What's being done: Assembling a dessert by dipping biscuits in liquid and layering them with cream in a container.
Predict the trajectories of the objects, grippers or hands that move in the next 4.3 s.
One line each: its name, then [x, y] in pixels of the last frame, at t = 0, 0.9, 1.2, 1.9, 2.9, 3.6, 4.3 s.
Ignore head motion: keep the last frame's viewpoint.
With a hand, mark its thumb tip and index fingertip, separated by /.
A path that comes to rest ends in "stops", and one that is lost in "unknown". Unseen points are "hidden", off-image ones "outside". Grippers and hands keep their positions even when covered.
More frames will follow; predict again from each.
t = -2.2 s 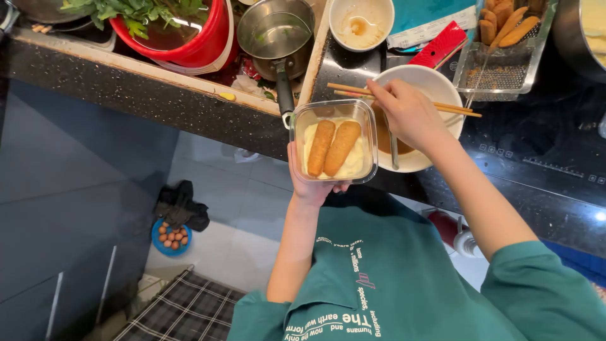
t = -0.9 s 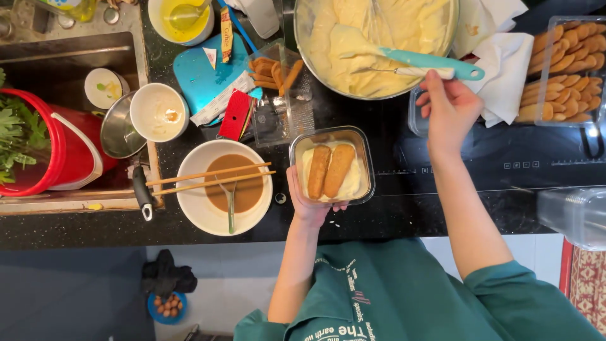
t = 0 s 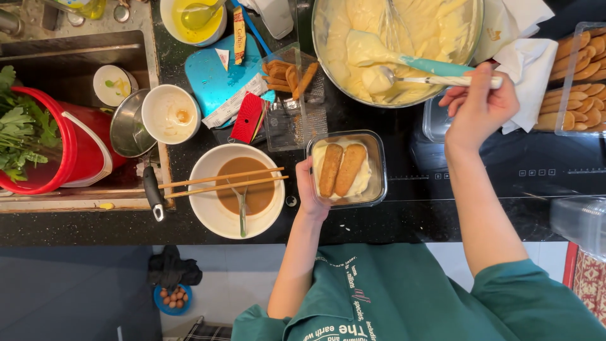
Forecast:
square glass container: [347, 169] [365, 169] [368, 175] [370, 184] [368, 177] [371, 174] [365, 169]
white-handled metal spoon: [431, 81] [429, 205] [429, 208] [421, 214] [439, 208] [437, 184] [419, 102]
left hand: [318, 168]/[319, 157] [327, 161]/[337, 149] [323, 156]/[350, 148] [334, 175]/[330, 162] [321, 163]/[342, 157] [324, 158]/[345, 150] [322, 152]/[347, 146]
right hand: [486, 66]/[471, 78] [518, 236]/[500, 211] [511, 231]/[494, 206] [512, 178]/[494, 187] [561, 202]/[522, 196] [562, 156]/[527, 153] [437, 113]/[441, 108]

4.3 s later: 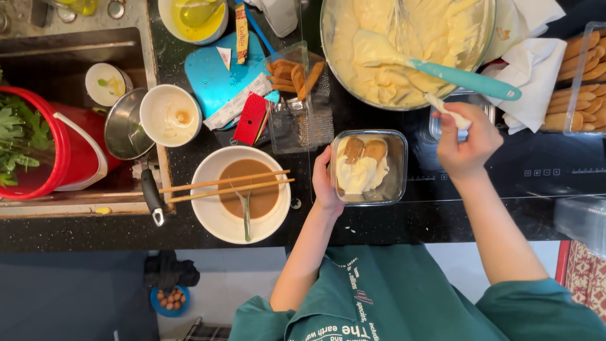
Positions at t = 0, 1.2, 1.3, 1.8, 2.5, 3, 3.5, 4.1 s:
square glass container: [369, 168] [367, 161] [371, 163] [376, 171] [381, 175] [382, 185] [393, 189] [372, 192]
white-handled metal spoon: [434, 100] [485, 145] [454, 177] [449, 193] [460, 184] [473, 195] [477, 189] [457, 181]
left hand: [326, 151]/[351, 144] [324, 154]/[350, 145] [329, 158]/[345, 146] [330, 161]/[359, 152] [330, 171]/[356, 158] [337, 174]/[367, 143] [343, 182]/[366, 170] [327, 169]/[343, 169]
right hand: [445, 110]/[449, 105] [602, 159]/[559, 150] [541, 204]/[544, 184] [527, 199]/[511, 196] [549, 195]/[530, 192] [580, 207]/[534, 201] [589, 188]/[553, 180] [549, 163]/[516, 158]

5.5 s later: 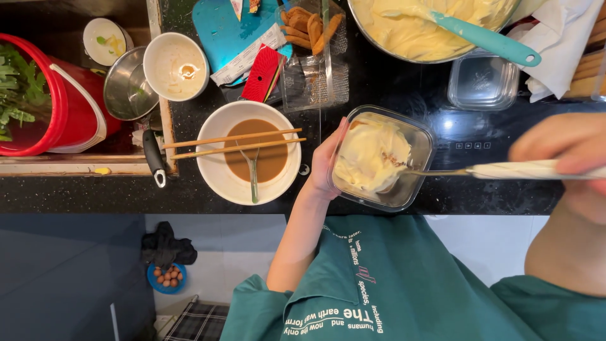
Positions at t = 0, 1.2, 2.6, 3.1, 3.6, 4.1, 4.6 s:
square glass container: [383, 157] [392, 162] [383, 145] [386, 134] [393, 126] [387, 114] [379, 141]
white-handled metal spoon: [478, 171] [485, 159] [497, 129] [473, 125] [485, 121] [523, 92] [438, 37]
left hand: [340, 124]/[370, 125] [343, 131]/[369, 129] [331, 122]/[367, 147] [331, 133]/[363, 120] [346, 147]/[362, 119] [347, 149]/[348, 94] [327, 147]/[351, 106]
right hand: [598, 179]/[559, 169] [562, 156]/[549, 153] outside/[584, 107] [584, 119]/[542, 122] outside/[557, 121] outside/[601, 84] [459, 44]/[460, 36]

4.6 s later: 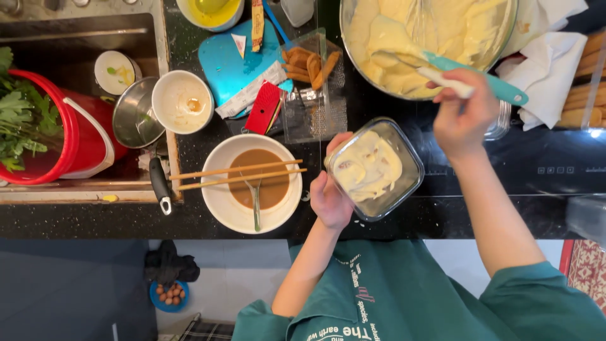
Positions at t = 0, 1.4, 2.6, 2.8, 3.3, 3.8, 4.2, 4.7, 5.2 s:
square glass container: [374, 170] [384, 165] [385, 182] [386, 188] [388, 187] [374, 152] [357, 159] [325, 186] [238, 187]
pair of wooden chopsticks: [239, 174] [239, 174] [239, 174] [239, 174] [239, 174] [239, 174] [239, 174] [239, 174] [261, 143]
white-handled metal spoon: [428, 74] [483, 182] [482, 189] [464, 178] [484, 177] [541, 99] [435, 83] [433, 69] [433, 69]
left hand: [324, 176]/[347, 135] [328, 160]/[363, 134] [336, 162]/[368, 142] [337, 162]/[372, 145] [341, 161]/[375, 145] [327, 151]/[357, 135] [310, 164]/[335, 144] [283, 195]/[292, 172] [205, 206]/[216, 182]
right hand: [448, 81]/[449, 73] [595, 226]/[574, 197] [598, 188]/[557, 177] [575, 184]/[540, 164] [603, 176]/[556, 158] outside/[594, 114] [452, 101]/[446, 86] [442, 147]/[456, 120] [277, 145]/[282, 121]

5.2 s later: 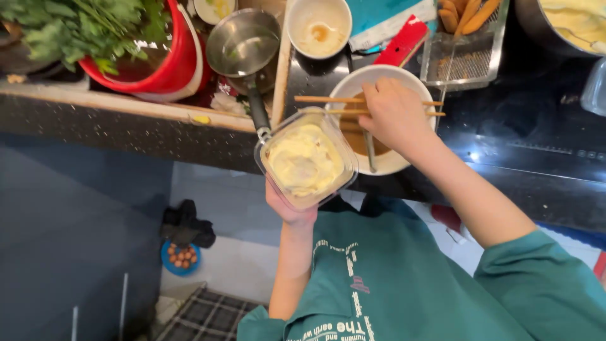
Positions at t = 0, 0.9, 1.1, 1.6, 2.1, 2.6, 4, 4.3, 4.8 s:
square glass container: [306, 158] [323, 150] [325, 151] [309, 146] [304, 148] [308, 150] [311, 146] [314, 142] [317, 141]
pair of wooden chopsticks: [369, 107] [455, 86] [438, 81] [476, 103] [422, 152] [432, 145] [459, 161] [455, 162] [447, 160]
ladyfinger biscuit: hidden [431, 27] [433, 30] [423, 24] [358, 138] [359, 135] [369, 124] [367, 134] [362, 130]
left hand: [271, 174]/[283, 152] [285, 149]/[302, 129] [286, 149]/[301, 131] [273, 153]/[284, 133] [268, 157]/[279, 138] [272, 158]/[284, 137] [276, 152]/[287, 132] [272, 144]/[292, 127] [274, 141]/[297, 125]
right hand: [359, 118]/[371, 93] [451, 60]/[450, 56] [436, 59]/[437, 54] [495, 80]/[504, 61] [410, 145]/[404, 132] [419, 136]/[420, 120] [452, 142]/[447, 130] [440, 146]/[434, 133] [441, 147]/[434, 136]

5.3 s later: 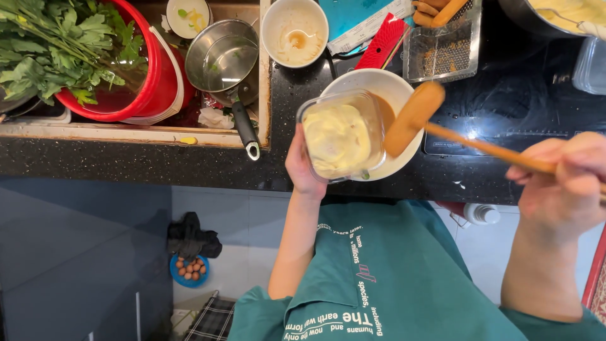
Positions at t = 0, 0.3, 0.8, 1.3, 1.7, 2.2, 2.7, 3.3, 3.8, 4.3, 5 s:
square glass container: [341, 134] [370, 155] [371, 156] [366, 154] [308, 143] [324, 143] [341, 146] [342, 144] [321, 143] [321, 150] [321, 152]
pair of wooden chopsticks: [519, 159] [476, 168] [484, 159] [484, 161] [474, 149] [528, 38] [525, 28] [540, 23] [495, 119] [466, 139] [447, 152]
ladyfinger biscuit: [414, 119] [349, 154] [346, 154] [340, 153] [290, 148] [305, 146] [321, 146] [321, 145] [302, 146] [303, 153] [302, 155]
ladyfinger biscuit: hidden hidden hidden hidden hidden hidden outside outside [379, 130] [376, 143] [371, 150]
left hand: [296, 129]/[319, 114] [323, 133]/[348, 126] [323, 135]/[347, 126] [318, 134]/[342, 126] [278, 142]/[283, 119] [303, 141]/[304, 119] [298, 131]/[322, 119] [297, 129]/[319, 120] [311, 146]/[302, 116] [284, 147]/[298, 134] [313, 162]/[301, 126]
right hand: [580, 164]/[575, 160] [484, 169]/[473, 157] [540, 154]/[533, 124] [538, 161]/[541, 137] [449, 134]/[443, 140] [521, 14]/[525, 26] [485, 9]/[488, 18] [542, 10]/[543, 4] [467, 114]/[466, 98] [438, 135]/[435, 131] [413, 154]/[411, 151]

